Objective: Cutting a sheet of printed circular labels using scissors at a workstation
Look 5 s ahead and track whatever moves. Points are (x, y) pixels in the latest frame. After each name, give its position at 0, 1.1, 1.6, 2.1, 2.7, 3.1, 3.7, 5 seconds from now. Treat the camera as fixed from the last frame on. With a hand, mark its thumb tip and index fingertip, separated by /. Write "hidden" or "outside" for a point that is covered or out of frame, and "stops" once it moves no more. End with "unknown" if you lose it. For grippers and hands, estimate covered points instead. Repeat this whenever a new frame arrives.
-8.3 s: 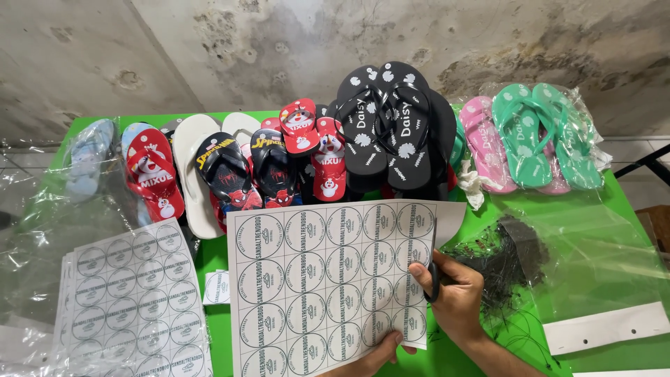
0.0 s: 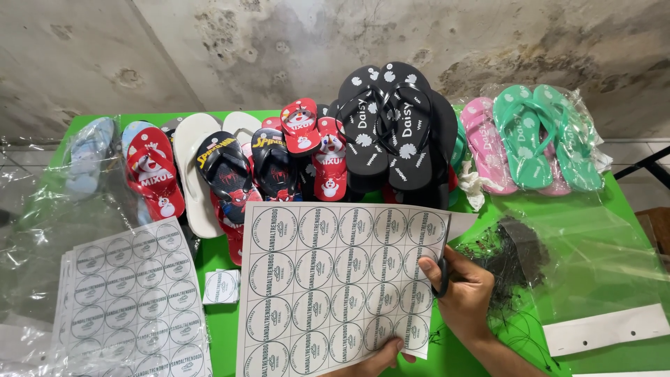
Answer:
sheet of printed circular labels: (338, 288) (340, 288) (340, 251) (355, 216) (349, 219) (331, 224) (329, 223) (324, 222)
black-handled scissors: (443, 263) (445, 263) (449, 264) (460, 249) (438, 263) (416, 279) (423, 276) (410, 278)
white paper strip: (460, 225) (463, 227) (427, 225) stops
left hand: (403, 341)/(413, 354) (401, 344)/(410, 357) (388, 329)/(389, 297) (353, 292)/(352, 297) (384, 326)/(376, 277) (359, 296)/(372, 315) (344, 279)/(367, 275) (364, 286)/(364, 269)
right hand: (423, 264)/(427, 275) (426, 262)/(428, 262) (427, 261)/(430, 257) (438, 250)/(443, 259) (416, 262)/(419, 252) (394, 286)/(399, 267) (402, 280)/(408, 259) (390, 283)/(395, 264)

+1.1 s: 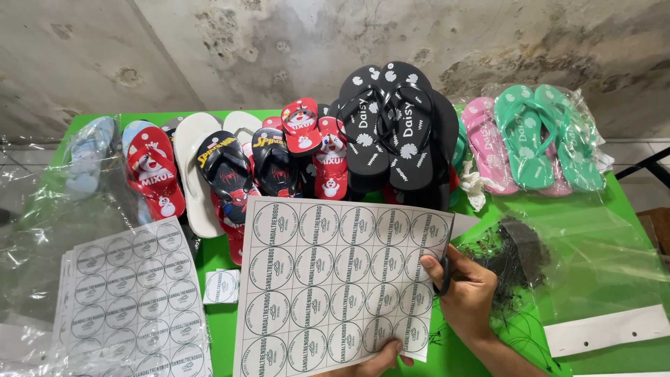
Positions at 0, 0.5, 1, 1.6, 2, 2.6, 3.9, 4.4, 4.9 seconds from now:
sheet of printed circular labels: (340, 287) (340, 250) (355, 215) (349, 218) (331, 223) (329, 223) (324, 222) (317, 224) (270, 227)
black-handled scissors: (445, 262) (449, 263) (460, 249) (438, 262) (416, 278) (423, 276) (411, 278) (401, 286) (393, 288)
white paper strip: (463, 226) (427, 225) stops
left hand: (401, 343)/(410, 356) (388, 328)/(389, 296) (353, 291)/(352, 296) (385, 325)/(376, 277) (359, 295)/(372, 314) (344, 279)/(368, 274) (364, 285)/(364, 268) (374, 287)/(380, 289) (348, 269)/(360, 281)
right hand: (426, 262)/(428, 261) (427, 260)/(430, 256) (439, 250)/(443, 258) (417, 261)/(419, 251) (394, 285)/(399, 266) (402, 279)/(408, 258) (390, 282)/(395, 263) (382, 295)/(386, 271) (377, 310)/(383, 274)

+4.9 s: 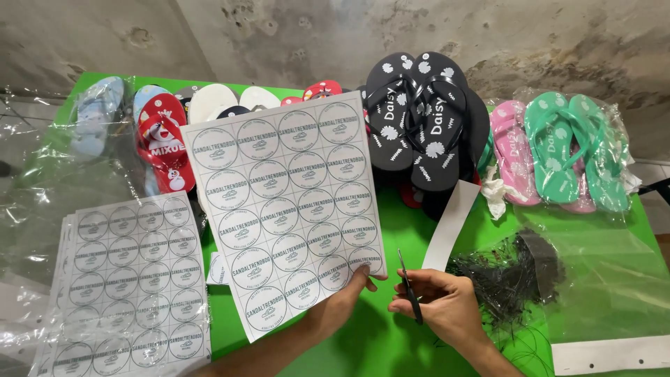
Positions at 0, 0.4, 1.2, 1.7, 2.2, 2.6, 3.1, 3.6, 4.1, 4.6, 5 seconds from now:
sheet of printed circular labels: (290, 212) (272, 217) (265, 221) (269, 221) (275, 221) (274, 222) stops
black-handled scissors: (409, 290) (397, 301) stops
right hand: (391, 311)/(399, 274) (382, 327)/(389, 285) (378, 321)/(383, 302) stops

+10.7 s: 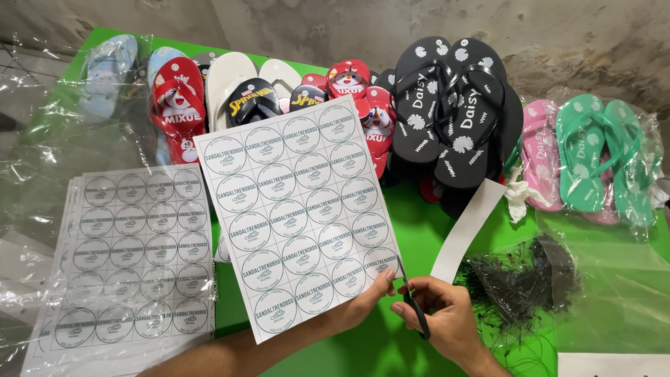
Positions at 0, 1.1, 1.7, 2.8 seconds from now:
sheet of printed circular labels: (298, 215) (301, 218) (304, 218) (317, 209)

